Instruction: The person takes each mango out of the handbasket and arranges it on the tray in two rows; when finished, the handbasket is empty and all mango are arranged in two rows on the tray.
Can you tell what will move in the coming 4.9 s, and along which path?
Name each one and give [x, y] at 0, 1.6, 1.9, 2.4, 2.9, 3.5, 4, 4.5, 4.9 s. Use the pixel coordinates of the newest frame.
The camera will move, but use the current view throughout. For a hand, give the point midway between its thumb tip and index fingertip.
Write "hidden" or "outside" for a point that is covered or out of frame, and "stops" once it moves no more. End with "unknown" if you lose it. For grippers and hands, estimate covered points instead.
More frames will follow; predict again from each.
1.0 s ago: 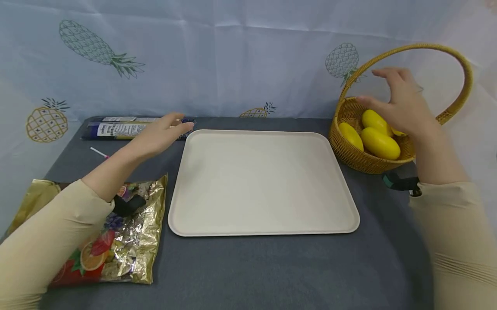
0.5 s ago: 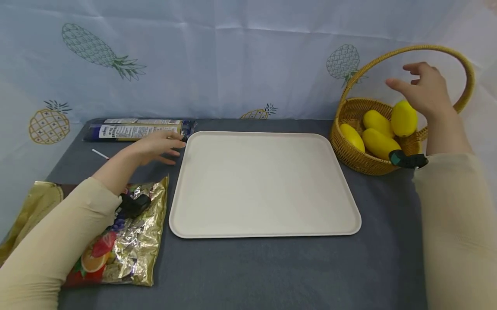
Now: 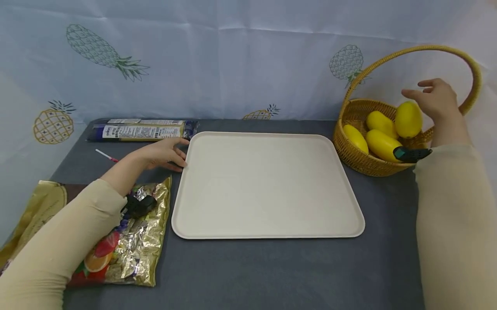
yellow mango: [408, 120] [406, 117] [410, 98] [407, 83] [357, 86] [302, 107] [271, 123] [248, 137] [242, 139]
right hand: [419, 83] [412, 101] [419, 83] [420, 68] [369, 70] [306, 92] [272, 110] [246, 124] [241, 125]

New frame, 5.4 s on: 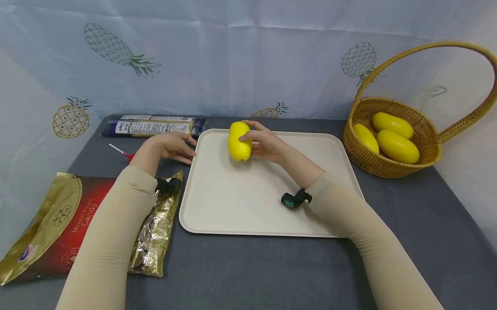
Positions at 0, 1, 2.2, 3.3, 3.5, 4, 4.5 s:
yellow mango: [239, 141] [223, 147] [217, 148] stops
right hand: [240, 129] [225, 136] [216, 134] [231, 122] [239, 112] [285, 72] [356, 48]

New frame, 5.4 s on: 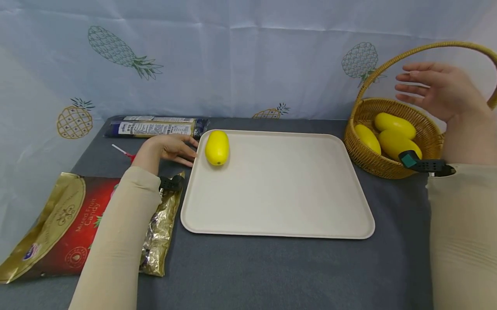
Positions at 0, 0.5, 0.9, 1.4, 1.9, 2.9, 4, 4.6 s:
yellow mango: [368, 139] [368, 139] [368, 139] [368, 139] [368, 139] [373, 131] [328, 110] [288, 127]
right hand: [409, 69] [392, 88] [379, 103] [371, 120] [367, 133] [376, 120] [335, 97] [292, 117]

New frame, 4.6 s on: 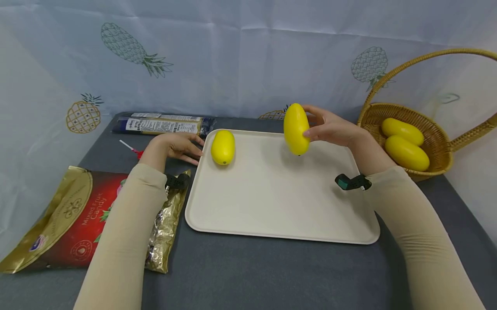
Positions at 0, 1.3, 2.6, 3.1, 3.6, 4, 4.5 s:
yellow mango: [297, 129] [261, 147] [253, 149] stops
right hand: [300, 119] [259, 134] [248, 136] [246, 135] [247, 135] [255, 132] [268, 127]

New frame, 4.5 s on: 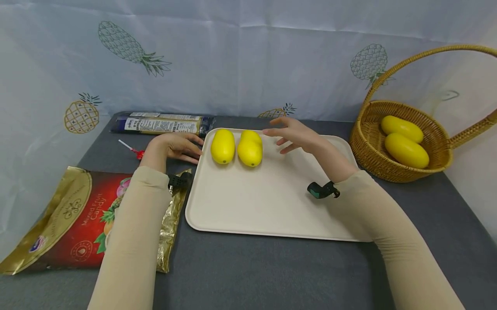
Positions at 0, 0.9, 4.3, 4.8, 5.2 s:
yellow mango: [402, 128] [402, 128] hidden hidden [409, 103]
right hand: [268, 126] [321, 92] unknown

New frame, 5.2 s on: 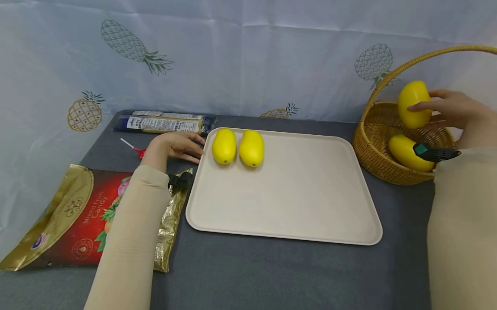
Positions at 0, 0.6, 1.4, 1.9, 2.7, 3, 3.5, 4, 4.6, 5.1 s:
yellow mango: [415, 104] [405, 111] [356, 109] [321, 125] [273, 161] [258, 171] [241, 187] [229, 194] [224, 196] [221, 196]
right hand: [425, 99] [408, 104] [360, 109] [320, 121] [268, 152] [253, 163] [235, 177] [223, 181] [218, 185] [217, 184]

